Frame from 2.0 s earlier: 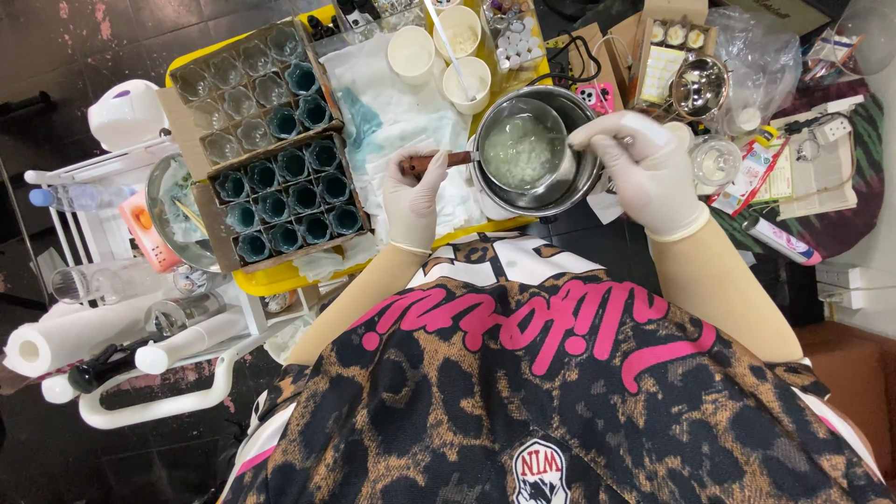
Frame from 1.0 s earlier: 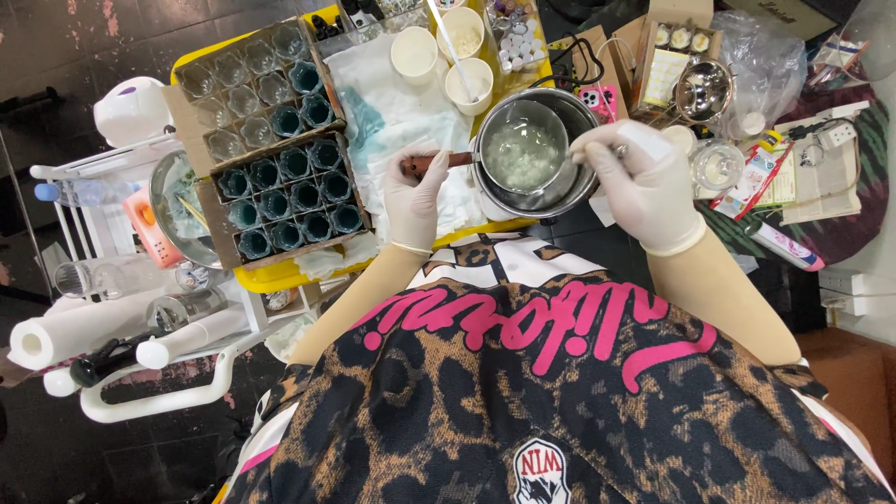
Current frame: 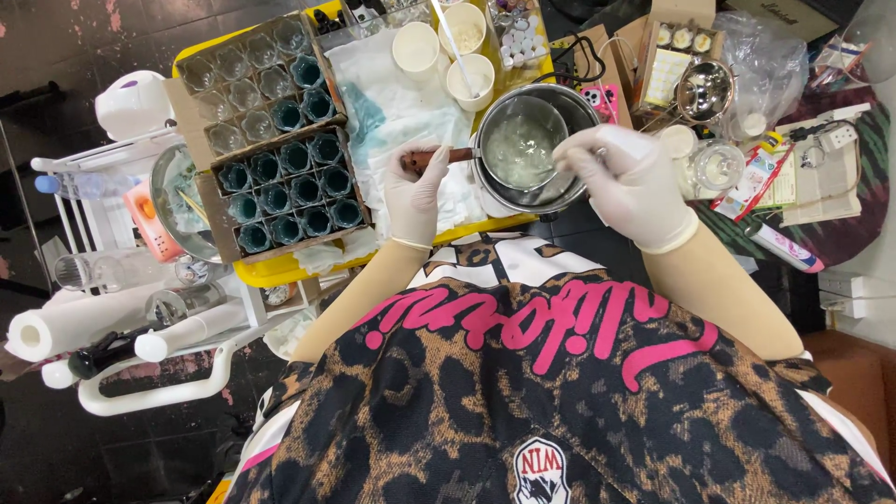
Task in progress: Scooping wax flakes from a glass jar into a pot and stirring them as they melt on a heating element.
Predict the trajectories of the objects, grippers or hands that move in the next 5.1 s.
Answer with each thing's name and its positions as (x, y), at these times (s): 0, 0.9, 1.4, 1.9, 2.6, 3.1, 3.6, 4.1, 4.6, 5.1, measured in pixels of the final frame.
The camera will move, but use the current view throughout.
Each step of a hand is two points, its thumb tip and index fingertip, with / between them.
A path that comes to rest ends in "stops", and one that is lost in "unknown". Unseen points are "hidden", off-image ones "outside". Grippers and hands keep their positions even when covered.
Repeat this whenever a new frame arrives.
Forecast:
long thin metal stirring spoon: (556, 169) (564, 162) (592, 122) (643, 112) (689, 104) (709, 92) (719, 90) (717, 106) (737, 101) (750, 120)
left hand: (441, 155)/(429, 147) (440, 152)/(428, 145) (447, 150)/(435, 143) (463, 151)/(450, 143) (475, 155)/(462, 148) (478, 153)/(465, 145) (478, 153)/(458, 137) (481, 153)/(447, 125) (426, 37)/(422, 30) outside
right hand: (574, 149)/(564, 149) (582, 148)/(573, 148) (642, 96)/(636, 82) (691, 81)/(687, 72) (747, 67)/(746, 69) (778, 40)/(773, 40) (820, 57)/(802, 46) (811, 90)/(778, 86) (828, 127)/(787, 111) (812, 149)/(785, 137)

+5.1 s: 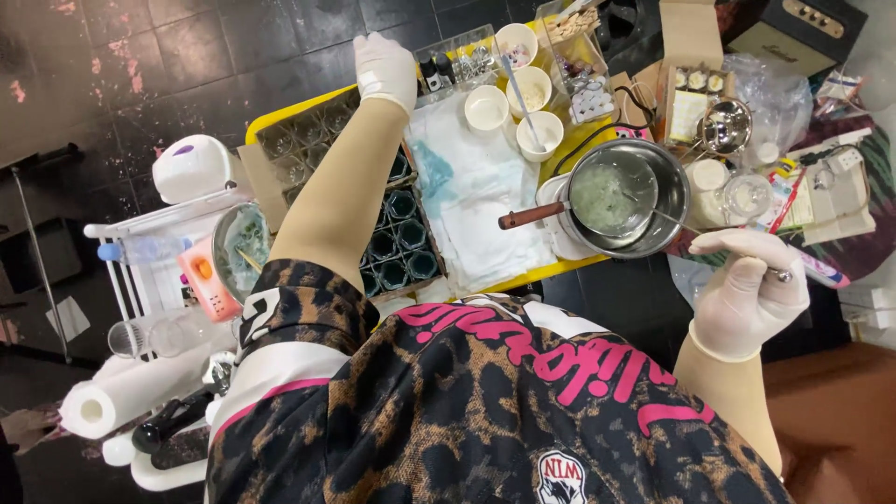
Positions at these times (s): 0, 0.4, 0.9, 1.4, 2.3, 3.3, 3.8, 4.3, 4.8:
long thin metal stirring spoon: (697, 232) (707, 230) (699, 218) (691, 232) (673, 239) (412, 243) (411, 243) (404, 249) (384, 293)
small pink dye bottle with black cap: hidden (404, 80) (424, 127) (444, 162) (434, 189) (342, 241) (349, 245) (356, 247) (389, 257)
left hand: (396, 71)/(392, 66) (395, 77)/(382, 72) (406, 131)/(404, 129) (422, 147)/(420, 152) (414, 169)/(416, 175) (321, 227)/(322, 226) (331, 227)/(330, 228) (336, 231)/(340, 231) (375, 244)/(379, 241)
right hand: (750, 265)/(730, 247) (762, 262)/(743, 242) (761, 236)/(735, 225) (744, 240)/(718, 236) (718, 247)/(696, 233) (401, 290)/(362, 275) (400, 296)/(370, 271) (406, 307)/(373, 276) (411, 252)/(388, 251)

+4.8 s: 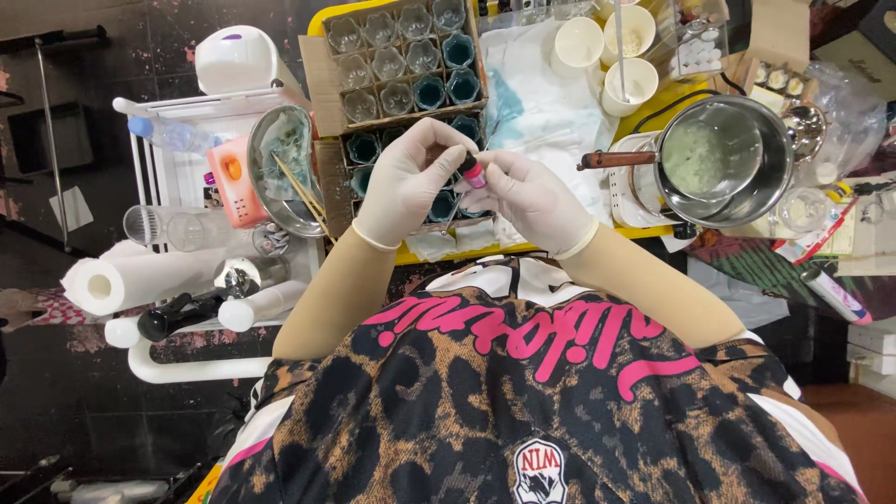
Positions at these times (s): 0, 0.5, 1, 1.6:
small pink dye bottle with black cap: (470, 169) (513, 178) (516, 220) (497, 178)
left hand: (460, 152)/(464, 149) (484, 170)/(492, 158) (496, 221)/(491, 202) (495, 158)/(493, 136)
right hand: (494, 168)/(467, 164) (508, 192)/(523, 171) (533, 242)/(544, 248) (498, 192)/(495, 173)

